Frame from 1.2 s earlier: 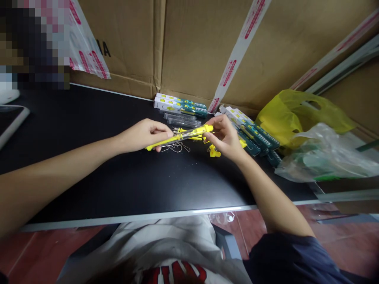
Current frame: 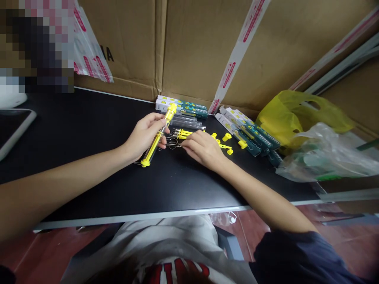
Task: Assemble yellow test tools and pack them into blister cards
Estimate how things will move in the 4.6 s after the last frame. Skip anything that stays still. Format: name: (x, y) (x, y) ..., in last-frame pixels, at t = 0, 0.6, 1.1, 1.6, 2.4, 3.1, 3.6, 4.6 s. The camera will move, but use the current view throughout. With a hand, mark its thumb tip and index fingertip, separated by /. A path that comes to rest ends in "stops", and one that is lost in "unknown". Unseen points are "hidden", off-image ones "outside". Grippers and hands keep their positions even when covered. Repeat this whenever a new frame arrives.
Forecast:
yellow spring scale with clear tube: (159, 136) (161, 145) (163, 151) (160, 156) (162, 160) (161, 162) (163, 160) (164, 161)
bent metal wire hanger: (178, 144) (191, 135) (194, 135) (194, 137) (197, 135) (197, 136) (195, 131) (197, 131)
left hand: (167, 122)/(167, 121) (172, 130)/(173, 131) (177, 138)/(178, 137) (181, 140)/(176, 143) (184, 142)/(178, 147) (186, 143)/(177, 150) (184, 137)/(178, 146) (189, 135)/(180, 155)
right hand: (185, 147)/(183, 147) (197, 133)/(198, 135) (201, 133)/(204, 136) (200, 133)/(203, 137) (201, 136)/(191, 151) (199, 134)/(190, 152) (185, 145)/(191, 146) (187, 145)/(195, 145)

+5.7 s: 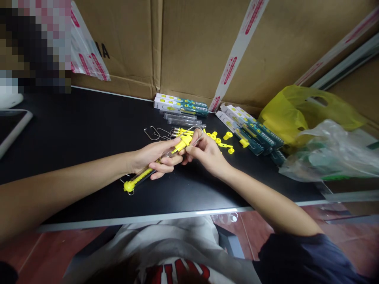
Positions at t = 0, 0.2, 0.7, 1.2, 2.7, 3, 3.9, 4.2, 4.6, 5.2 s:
yellow spring scale with clear tube: (160, 161) (160, 158) (162, 156) (163, 156) (176, 148) (183, 151) (212, 129) stops
bent metal wire hanger: (196, 132) (197, 131) (200, 145) (202, 147) (189, 145) hidden hidden hidden hidden hidden
left hand: (184, 137)/(182, 155) (181, 137)/(180, 150) (183, 149)/(183, 152) (184, 152)/(180, 159) (183, 147)/(178, 146) (187, 152)/(180, 148) (189, 165)/(189, 154) (190, 166)/(191, 152) (189, 164)/(193, 146) (190, 163)/(194, 142)
right hand: (183, 149)/(194, 146) (185, 148)/(193, 144) (189, 152)/(185, 140) (190, 156)/(187, 145) (194, 144)/(194, 120) (195, 136)/(183, 132) (229, 111)/(218, 107) (230, 110)/(219, 105) (232, 108)/(218, 104) (232, 107)/(220, 106)

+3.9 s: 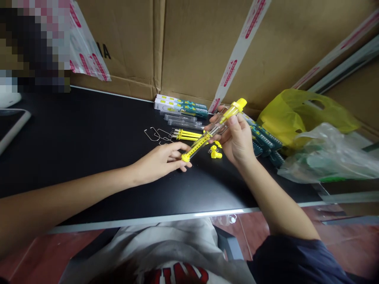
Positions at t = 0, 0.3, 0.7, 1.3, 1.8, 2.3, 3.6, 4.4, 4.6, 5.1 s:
yellow spring scale with clear tube: (213, 131) (214, 131) (213, 132) (213, 131) (225, 124) (191, 140) (154, 117) (161, 122) (164, 124) (174, 143)
bent metal wire hanger: hidden hidden hidden hidden hidden hidden (165, 111) (170, 121) hidden hidden
long white and teal carton: (245, 125) (245, 125) (245, 125) (245, 125) (245, 125) (245, 125) (227, 123) (215, 133) (215, 134) (219, 155)
left hand: (190, 166)/(190, 155) (190, 168)/(192, 154) (190, 166)/(194, 148) (191, 165)/(194, 143) (190, 161)/(193, 140) (187, 153)/(189, 140) (167, 120)/(164, 119) (177, 135)/(173, 122) (178, 140)/(174, 123) (184, 156)/(178, 149)
right hand: (230, 114)/(219, 109) (231, 113)/(220, 107) (233, 110)/(219, 106) (233, 109)/(221, 107) (244, 104)/(231, 102) (206, 128)/(199, 124) (218, 126)/(219, 115) (209, 139)/(206, 127) (210, 143)/(207, 130) (187, 161)/(191, 141)

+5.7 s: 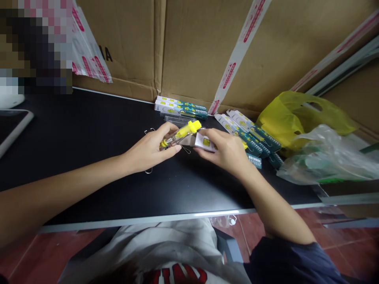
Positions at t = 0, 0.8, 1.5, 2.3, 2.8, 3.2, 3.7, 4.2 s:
yellow spring scale with clear tube: (172, 140) (170, 151) (166, 162) (178, 151) (196, 146) (206, 148) hidden hidden
long white and teal carton: (227, 150) (236, 137) (225, 140) (227, 148) (224, 150) (223, 151) (217, 159) (217, 160)
left hand: (181, 148)/(179, 137) (183, 156)/(178, 156) (188, 157)/(175, 167) (178, 147)/(171, 152) (176, 136)/(180, 138) (181, 140)/(174, 142) (183, 150)/(178, 151) (183, 151)/(179, 153)
right hand: (197, 148)/(198, 136) (199, 148)/(195, 135) (192, 159)/(183, 147) (193, 155)/(184, 138) (194, 153)/(185, 143) (195, 154)/(192, 134) (187, 161)/(190, 147) (188, 160)/(191, 150)

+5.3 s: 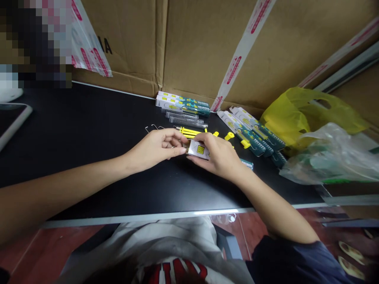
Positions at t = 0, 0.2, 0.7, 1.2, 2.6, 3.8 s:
left hand: (187, 151)/(186, 145) (186, 142)/(181, 138) (188, 148)/(186, 143) (181, 153)/(181, 157) (185, 148)/(184, 140) (184, 145)/(175, 141)
right hand: (188, 157)/(193, 144) (191, 153)/(197, 140) (190, 157)/(196, 143) (185, 166)/(189, 148) (191, 155)/(189, 141) (190, 157)/(184, 143)

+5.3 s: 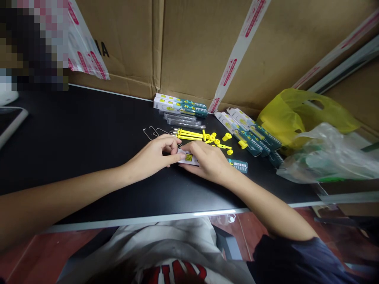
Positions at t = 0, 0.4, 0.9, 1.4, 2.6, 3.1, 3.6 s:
long white and teal carton: (213, 162) (211, 161) (197, 124) (191, 122) (184, 97) stops
left hand: (185, 155)/(171, 158) (185, 150)/(171, 153) (158, 115)/(155, 120) (154, 114)/(152, 118) (158, 89)/(160, 95) unknown
right hand: (182, 163)/(184, 153) (180, 165)/(181, 148) (266, 100)/(249, 123) (230, 110)/(231, 123) (209, 100)/(208, 101) (212, 100)/(212, 98) (188, 144)/(187, 142)

